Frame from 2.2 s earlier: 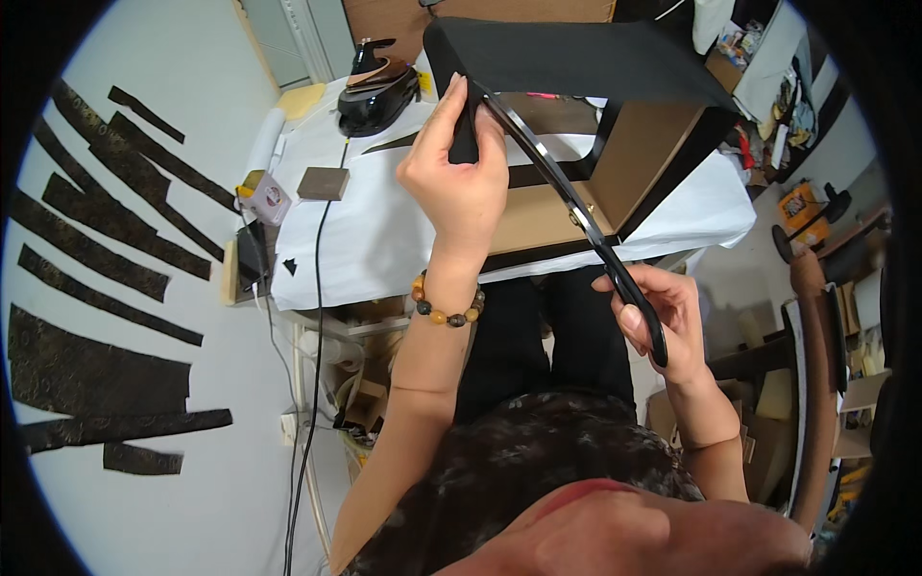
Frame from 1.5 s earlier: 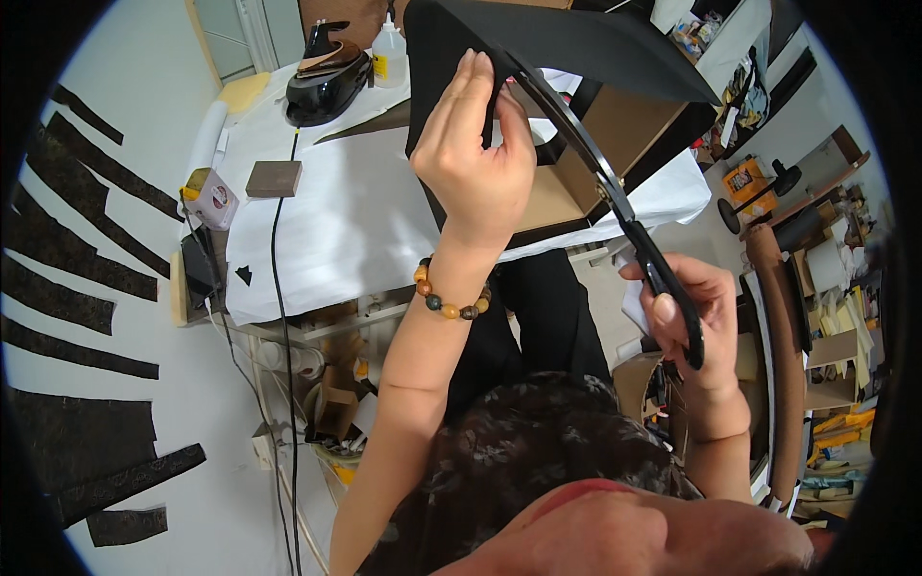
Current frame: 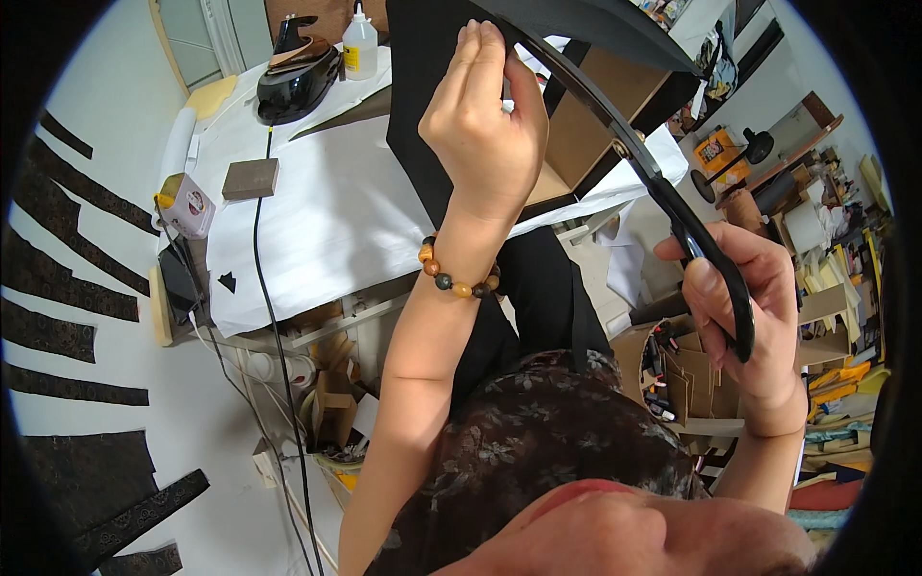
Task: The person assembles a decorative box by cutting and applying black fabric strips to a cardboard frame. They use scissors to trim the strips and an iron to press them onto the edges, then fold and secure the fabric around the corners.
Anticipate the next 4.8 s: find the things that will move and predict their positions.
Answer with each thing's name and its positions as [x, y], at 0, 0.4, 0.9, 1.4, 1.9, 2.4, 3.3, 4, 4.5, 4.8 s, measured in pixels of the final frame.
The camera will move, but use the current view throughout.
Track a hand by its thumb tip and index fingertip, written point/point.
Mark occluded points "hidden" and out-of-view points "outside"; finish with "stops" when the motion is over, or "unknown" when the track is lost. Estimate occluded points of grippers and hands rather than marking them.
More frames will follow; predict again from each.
large black tailor's scissors: [643, 166] [644, 161] [742, 194] [627, 141] [699, 140] [699, 140] [699, 140] [699, 140] [699, 140] [597, 151]
cardboard box frame covered in black fabric: [555, 94] [556, 90] [569, 100] [563, 100] [557, 108] [584, 112] [592, 109] [583, 108] [575, 108] [577, 101]
left hand: [504, 57]/[493, 30] [504, 55]/[490, 28] [504, 67]/[484, 41] [468, 123]/[447, 104] [402, 107]/[391, 66] [450, 30]/[450, 5] [476, 32]/[462, 32] [471, 41]/[463, 23] [465, 8]/outside [452, 9]/[475, 1]
right hand: [692, 263]/[669, 258] [684, 261]/[666, 257] [722, 269]/[706, 253] [614, 158]/[626, 157] [649, 119]/[661, 106] [548, 19]/[549, 23] [581, 19]/[573, 21] [559, 20]/[549, 15] [710, 61]/[707, 43] [608, 154]/[613, 153]

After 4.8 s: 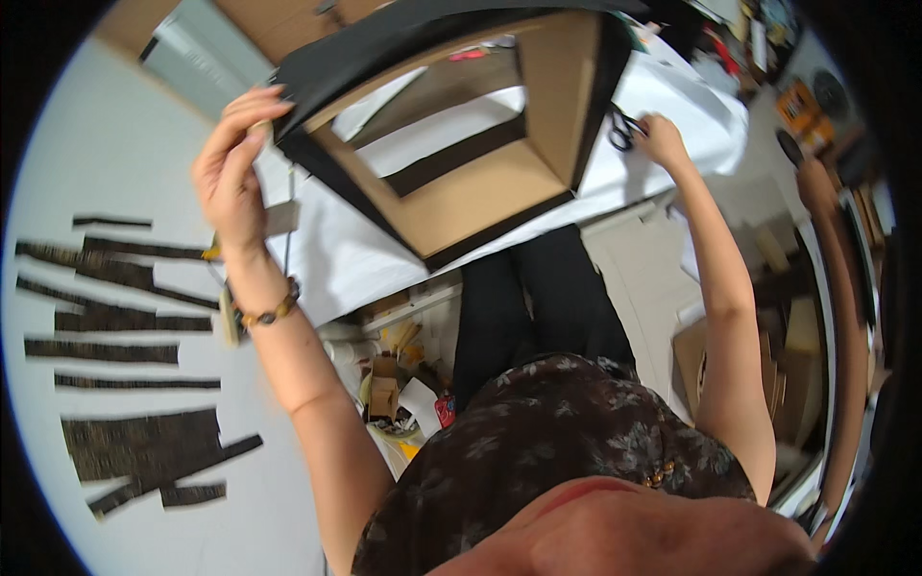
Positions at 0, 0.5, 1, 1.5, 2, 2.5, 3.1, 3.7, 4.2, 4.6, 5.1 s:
large black tailor's scissors: [621, 127] [662, 128] [588, 173] [552, 97] [528, 85] [492, 60] [493, 54] [553, 104] [538, 130] [529, 114] [495, 70]
cardboard box frame covered in black fabric: [454, 122] [435, 127] [415, 132] [403, 131] [402, 133] [406, 132] [404, 134] [418, 126] [429, 119] [426, 122] [418, 131]
left hand: [261, 134]/[279, 108] [310, 140]/[290, 107] [301, 139]/[284, 104] [287, 135]/[288, 110] [322, 146]/[290, 102] [318, 143]/[291, 96] [317, 146]/[294, 97] [344, 134]/[298, 98] [314, 153]/[289, 106] [325, 155]/[292, 103] [326, 142]/[295, 96]
right hand: [634, 128]/[642, 125] [669, 132]/[668, 131] [664, 218]/[668, 174] [634, 157]/[619, 106] [612, 142]/[597, 94] [597, 100]/[574, 61] [598, 89]/[578, 54] [631, 148]/[618, 106] [608, 174]/[598, 133] [597, 162]/[585, 122] [593, 112]/[579, 70]

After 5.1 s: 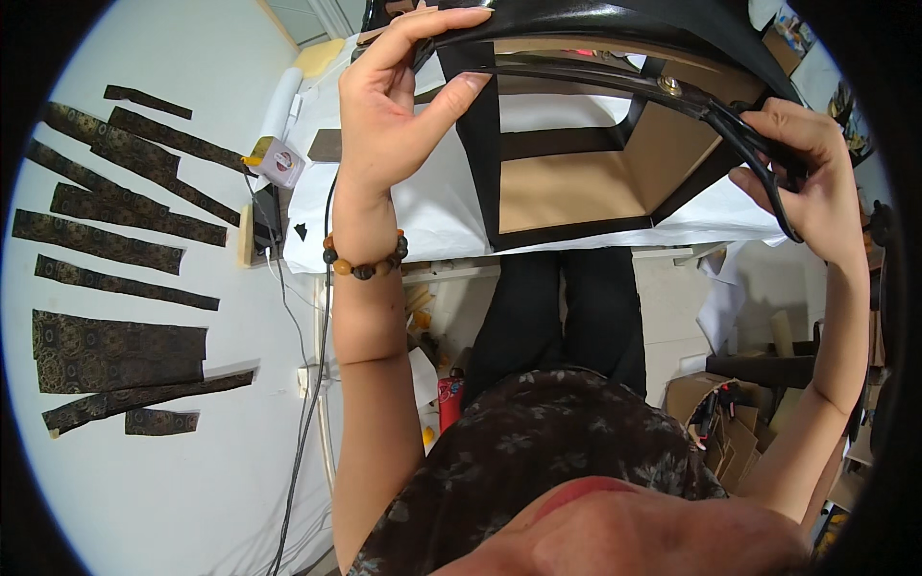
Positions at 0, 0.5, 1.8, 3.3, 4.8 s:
large black tailor's scissors: [674, 92] [667, 76] [590, 181] [603, 71] [521, 152]
left hand: [480, 76]/[466, 11] [479, 80]/[465, 14] [458, 23]/[469, 3] [474, 44]/[467, 40] [501, 43]/[496, 41]
right hand: [741, 174]/[743, 133] [732, 143]/[725, 108] [580, 250]/[602, 216] [516, 118]/[570, 102] [488, 198]/[519, 189]

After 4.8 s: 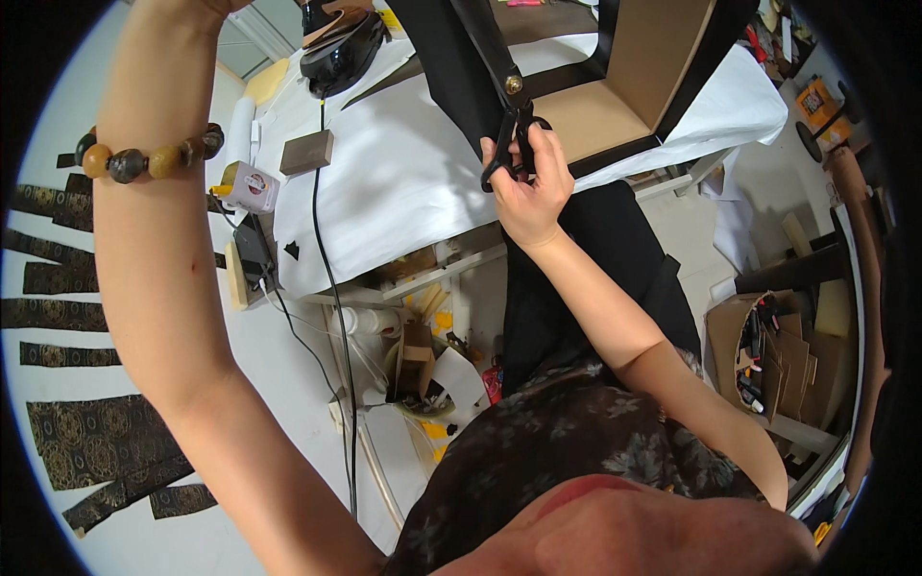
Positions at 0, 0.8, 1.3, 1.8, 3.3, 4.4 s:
large black tailor's scissors: [511, 86] [512, 75] [603, 123] [699, 139] [709, 180] [643, 199]
cardboard box frame covered in black fabric: [576, 50] [584, 53] [580, 59] [552, 53] [548, 65] [599, 44]
left hand: outside outside outside outside [275, 248]/[275, 258] [519, 190]/[528, 190]
right hand: [490, 147]/[522, 125] [491, 135]/[515, 116] [554, 179]/[583, 158] [661, 182]/[680, 166] [681, 223]/[696, 204] [675, 247]/[672, 224]

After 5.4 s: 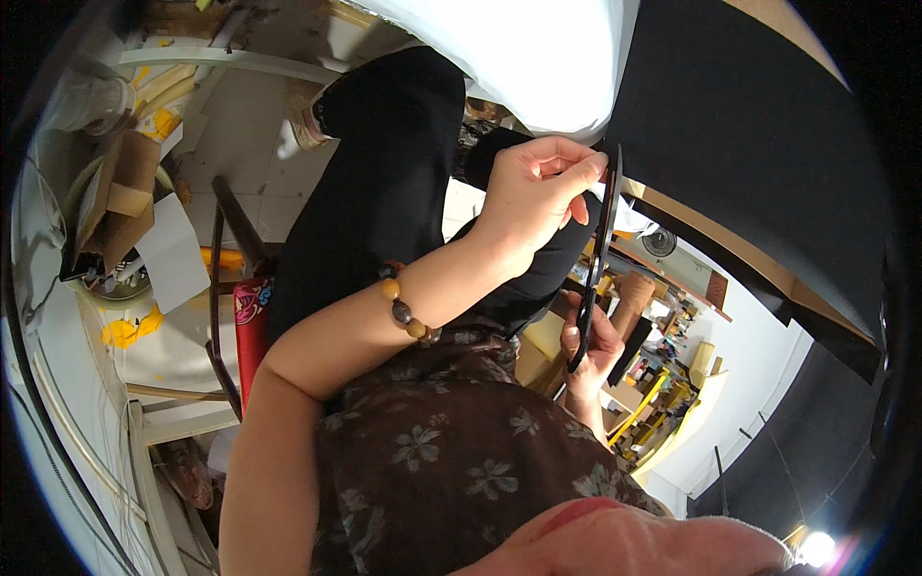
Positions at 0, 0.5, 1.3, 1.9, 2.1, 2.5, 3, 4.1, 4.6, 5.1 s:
large black tailor's scissors: [599, 252] [594, 255] [590, 256] [587, 260] [587, 261] [576, 259] [617, 294] [743, 216] [742, 209] [737, 206]
left hand: [601, 165]/[605, 170] [600, 163]/[604, 168] [600, 166]/[603, 171] [597, 166]/[601, 171] [597, 167]/[600, 174] [594, 165]/[598, 170] [579, 147]/[581, 150] [588, 162]/[592, 170] stops
right hand: [561, 325]/[573, 296] [550, 323]/[566, 295] [545, 323]/[561, 296] [543, 325]/[557, 299] [542, 324]/[557, 299] [535, 320]/[549, 296] [621, 366]/[632, 335] [789, 300]/[812, 271] [787, 287]/[809, 264] [781, 288]/[805, 261]

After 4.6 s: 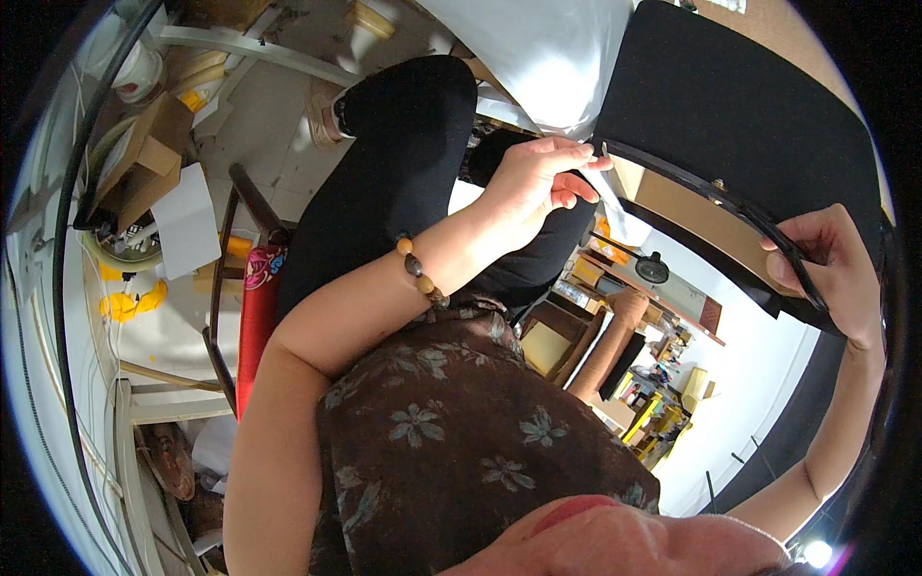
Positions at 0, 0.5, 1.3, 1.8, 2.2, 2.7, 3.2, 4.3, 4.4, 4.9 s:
large black tailor's scissors: [723, 196] [718, 193] [605, 284] [579, 270] [639, 227] [648, 215] stops
cardboard box frame covered in black fabric: [735, 166] [735, 163] [718, 183] [718, 183] [718, 183] [704, 191] [701, 174] [685, 180] [682, 180] [674, 179]
right hand: [768, 254]/[788, 234] [762, 254]/[783, 232] [608, 347]/[615, 319] [563, 308]/[567, 294] [613, 235]/[614, 235] [635, 231]/[634, 224] [597, 70]/[597, 45] [591, 65]/[588, 41] [588, 60]/[587, 38] [584, 61]/[584, 37]

